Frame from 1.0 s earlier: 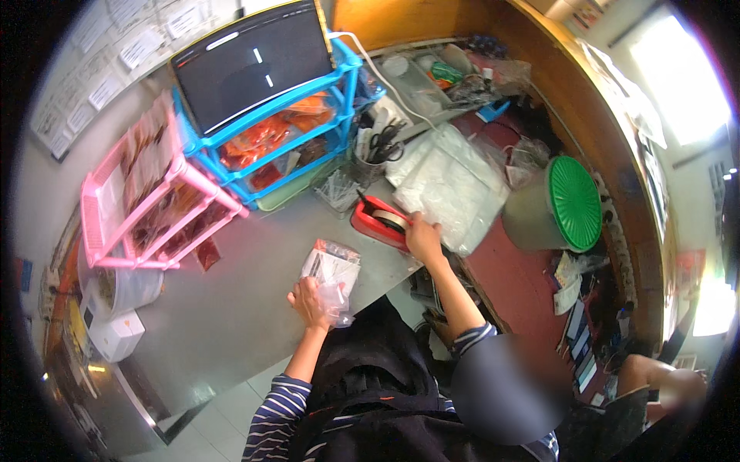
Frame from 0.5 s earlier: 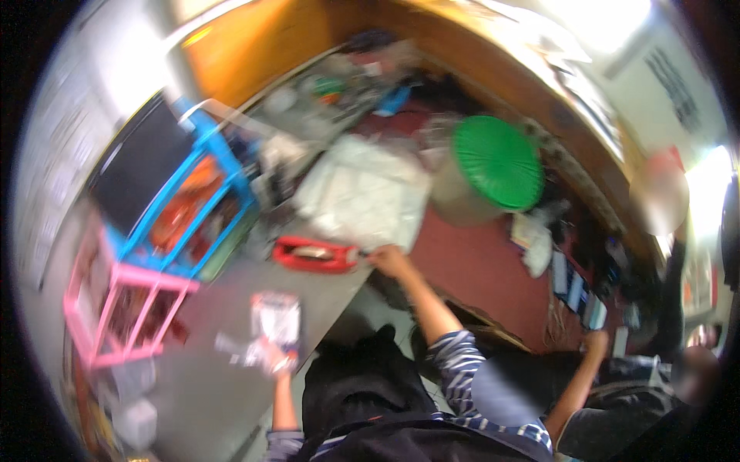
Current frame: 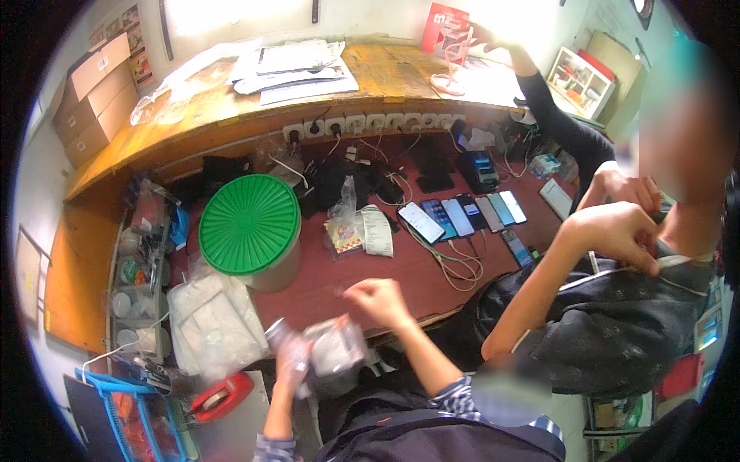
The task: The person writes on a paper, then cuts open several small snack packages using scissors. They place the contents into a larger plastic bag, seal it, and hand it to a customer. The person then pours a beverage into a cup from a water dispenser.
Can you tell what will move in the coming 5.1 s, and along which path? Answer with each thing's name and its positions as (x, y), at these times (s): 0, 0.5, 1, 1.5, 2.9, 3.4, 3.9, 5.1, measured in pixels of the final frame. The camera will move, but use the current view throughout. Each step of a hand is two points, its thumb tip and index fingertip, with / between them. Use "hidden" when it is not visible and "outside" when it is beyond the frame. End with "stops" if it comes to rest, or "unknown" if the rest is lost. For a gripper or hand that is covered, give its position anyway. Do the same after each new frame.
clear plastic bag of snack packets: (331, 349) (355, 265) (355, 265) (355, 265) (355, 265) (355, 265) hidden hidden
white paper receipt: (523, 114) (523, 114) (539, 123) (390, 261) (364, 279) (365, 273) hidden hidden
left hand: (309, 349)/(302, 349) (447, 196)/(458, 192) (539, 134)/(535, 134) (395, 291)/(395, 269) (361, 291)/(350, 274) (373, 289)/(363, 267) outside (626, 460)/(622, 461)
right hand: (347, 297)/(349, 294) (439, 327)/(438, 324) (427, 413)/(425, 414) (435, 328)/(435, 329) (380, 279)/(390, 290) (380, 307)/(385, 299) (437, 437)/(437, 433) outside

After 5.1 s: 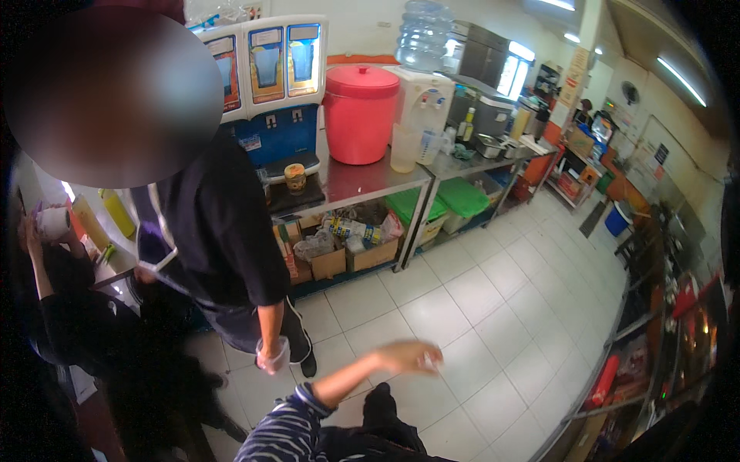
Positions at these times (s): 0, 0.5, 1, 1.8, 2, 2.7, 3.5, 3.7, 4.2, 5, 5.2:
small clear jar with orange decoration: (296, 179) (294, 187) (392, 126) (454, 103) (449, 105) (433, 110) (431, 110) (430, 110) (431, 110) (467, 90) (474, 100)
yellow jar lid: (295, 170) (291, 177) (387, 121) (430, 101) (422, 97) (424, 94) (424, 93) (424, 92) (425, 93) (404, 122) (408, 120)
left hand: (434, 374)/(437, 363) (301, 188)/(281, 176) (384, 144)/(387, 132) (424, 111)/(425, 94) (418, 102)/(423, 86) (424, 102)/(425, 86) (421, 96)/(424, 84) (421, 96)/(424, 84) (423, 99)/(425, 85) (432, 117)/(406, 97) (433, 118)/(406, 98)
right hand: outside (463, 276)/(462, 276) (394, 162)/(388, 147) (444, 146)/(448, 136) (440, 145)/(441, 135) (430, 137)/(415, 130) unknown

